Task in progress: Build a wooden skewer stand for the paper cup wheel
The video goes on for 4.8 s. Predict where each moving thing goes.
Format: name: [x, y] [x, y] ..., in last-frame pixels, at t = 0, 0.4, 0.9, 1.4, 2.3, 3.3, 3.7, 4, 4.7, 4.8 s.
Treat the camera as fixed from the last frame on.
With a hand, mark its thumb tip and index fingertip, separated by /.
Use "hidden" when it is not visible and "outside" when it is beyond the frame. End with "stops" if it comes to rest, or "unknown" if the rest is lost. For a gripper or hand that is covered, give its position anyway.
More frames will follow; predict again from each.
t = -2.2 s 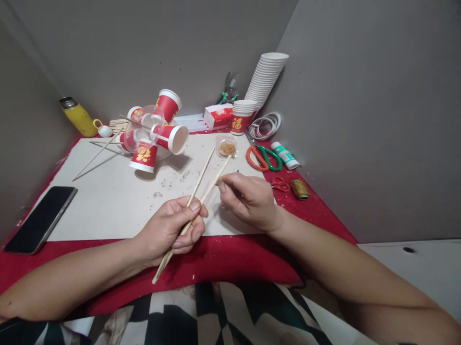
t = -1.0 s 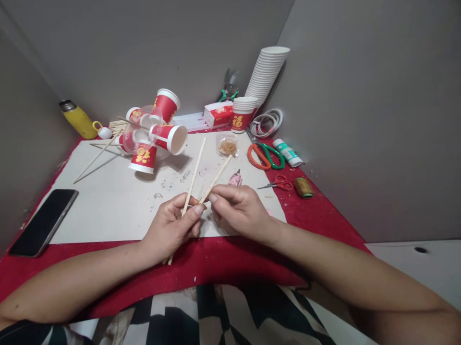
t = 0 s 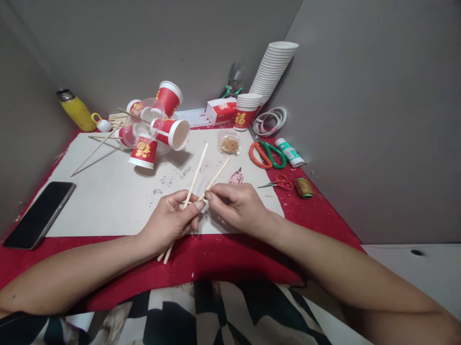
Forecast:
pair of wooden sticks: [191, 203] [191, 202] [200, 203] [183, 198] [179, 198] [184, 201] [192, 200] [195, 203] [193, 196] [193, 195]
yellow rubber band: hidden hidden hidden [240, 201] [207, 206] [232, 175] [229, 152] [226, 167] [205, 186] [199, 192]
left hand: [210, 202]/[201, 210] [207, 200]/[202, 210] [203, 198]/[217, 206] [198, 190]/[203, 197] [206, 202]/[196, 206] [191, 185]/[204, 205] [201, 194]/[212, 206] [204, 199]/[214, 208] [200, 199]/[212, 202] [201, 199]/[212, 199]
right hand: [208, 196]/[215, 211] [219, 185]/[217, 194] [222, 178]/[226, 196] [221, 171]/[211, 174] [210, 183]/[206, 176] [232, 178]/[221, 164] [228, 173]/[219, 147] [224, 178]/[212, 159] [211, 195]/[196, 184] [209, 199]/[193, 190]

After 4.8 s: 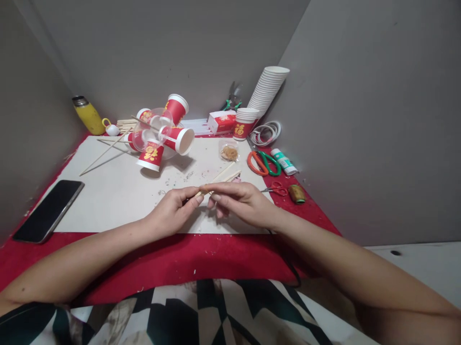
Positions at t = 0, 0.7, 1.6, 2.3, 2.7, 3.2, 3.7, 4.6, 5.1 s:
pair of wooden sticks: [198, 195] [194, 184] [195, 178] [188, 181] [193, 181] [196, 178] [198, 177] [186, 176] [182, 178]
yellow rubber band: [205, 192] [203, 186] [208, 172] [215, 169] [202, 176] [201, 173] [206, 171] [216, 162] [206, 167]
left hand: [206, 198]/[215, 199] [198, 187]/[198, 184] [193, 189]/[201, 171] [180, 189]/[203, 175] [193, 190]/[202, 170] [197, 186]/[201, 172] [197, 190]/[203, 169] [175, 182]/[201, 170] [175, 185]/[199, 168]
right hand: [214, 198]/[199, 190] [212, 198]/[214, 203] [235, 166]/[228, 156] [226, 171]/[222, 167] [206, 192]/[194, 191] [209, 189]/[212, 195] [224, 170]/[229, 174] [225, 155]/[228, 154] [217, 164]/[214, 168]

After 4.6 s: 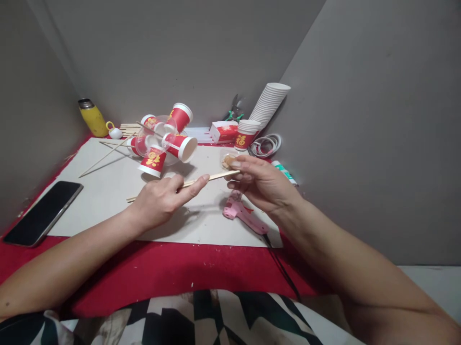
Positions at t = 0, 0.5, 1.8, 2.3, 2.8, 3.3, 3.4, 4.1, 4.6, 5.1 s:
pair of wooden sticks: [189, 184] [185, 187] [193, 195] [196, 185] [199, 182] [199, 183] [199, 180] [197, 180] [199, 178] [205, 185]
yellow rubber band: [220, 172] [210, 176] hidden [199, 180] [200, 180] [201, 180] [201, 178] [197, 180] [199, 177] [205, 184]
left hand: [178, 189]/[204, 179] [177, 192]/[202, 177] [205, 193]/[196, 199] [201, 191]/[201, 191] [198, 194]/[203, 188] [195, 192]/[201, 186] [192, 190]/[200, 185] [187, 188]/[194, 182] [189, 189]/[193, 176] [194, 197]/[201, 190]
right hand: [230, 166]/[232, 165] [221, 175]/[218, 178] [195, 184]/[195, 186] [198, 181]/[203, 188] [196, 185]/[199, 190] [199, 191]/[189, 184] [200, 191]/[188, 180] [201, 190]/[189, 188] [199, 195]/[202, 195] [199, 193]/[193, 185]

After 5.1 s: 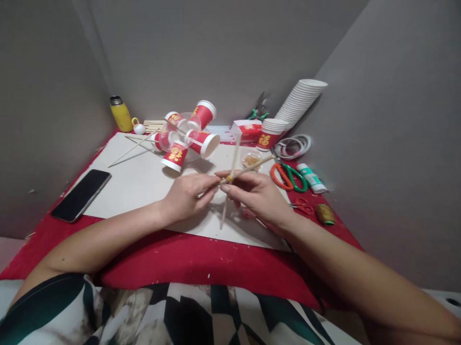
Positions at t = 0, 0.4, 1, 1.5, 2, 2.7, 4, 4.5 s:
pair of wooden sticks: [229, 179] [227, 190] [236, 161] stops
yellow rubber band: [229, 178] [231, 182] [203, 185] [203, 185] [203, 185] hidden hidden hidden
pale wooden stick: [131, 149] [129, 129] [127, 107] [192, 126] [210, 164] [227, 162] [237, 182] [245, 192]
darker wooden stick: [141, 146] [140, 144] [138, 142] [181, 127] [217, 146] [274, 150] [256, 149] [296, 121]
left hand: [216, 190]/[223, 185] [139, 135]/[140, 123] [132, 123]/[134, 127] [195, 153]/[201, 150] [225, 159]/[225, 156] [242, 149]/[242, 153] [251, 180]/[250, 179] [260, 181]/[261, 184]
right hand: [222, 186]/[215, 179] [220, 189]/[220, 194] [210, 184]/[209, 186] [228, 176]/[221, 159] [239, 177]/[227, 182] [273, 157]/[264, 169] [253, 172]/[248, 181] [275, 157]/[275, 169]

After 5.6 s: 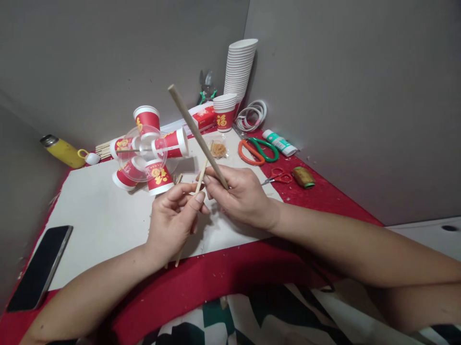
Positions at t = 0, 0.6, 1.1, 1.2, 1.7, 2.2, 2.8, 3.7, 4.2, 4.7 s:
pale wooden stick: [193, 206] [189, 211] [192, 211] [191, 211] [189, 211] [190, 214] [188, 216] [183, 218] [174, 206] [166, 210]
darker wooden stick: [202, 144] [203, 144] [181, 171] [182, 167] [214, 130] [202, 145] [189, 162] [222, 130] [197, 165] [199, 185]
left hand: [206, 193]/[204, 192] [203, 190]/[201, 188] [204, 192]/[203, 192] [205, 194]/[204, 192] [201, 191]/[200, 189] [203, 192]/[200, 192] [201, 191]/[204, 193] [193, 188]/[202, 188] [182, 177]/[189, 193] [164, 166]/[174, 203]
right hand: [206, 180]/[207, 193] [204, 181]/[205, 191] [204, 185]/[206, 192] [209, 178]/[211, 187] [200, 183]/[201, 189] [205, 183]/[208, 196] [204, 184]/[212, 197] [205, 168]/[205, 182] [197, 178]/[191, 192] [194, 186]/[190, 208]

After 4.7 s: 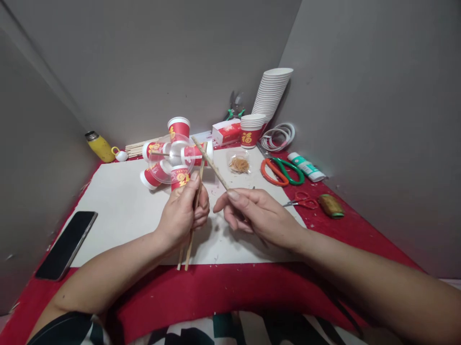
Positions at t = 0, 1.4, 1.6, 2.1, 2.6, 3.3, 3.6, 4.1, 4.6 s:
pale wooden stick: [195, 209] [217, 215] [216, 219] [224, 217] [222, 221] [208, 194] [210, 193] [212, 195] [216, 208]
darker wooden stick: [229, 192] [245, 164] [242, 171] [259, 153] [249, 159] [240, 170] [231, 201] [223, 197] [222, 209]
left hand: [200, 170]/[203, 204] [218, 209]/[223, 234] [220, 218]/[226, 234] [233, 201]/[238, 218] [228, 229]/[230, 230] [219, 188]/[219, 179] [220, 187]/[222, 187] [222, 190]/[220, 190] [228, 195]/[235, 200]
right hand: [225, 192]/[215, 212] [229, 190]/[231, 205] [225, 196]/[229, 211] [238, 181]/[237, 192] [232, 189]/[235, 200] [240, 177]/[228, 196] [223, 192]/[218, 216] [218, 193]/[219, 220] [219, 200]/[216, 229]

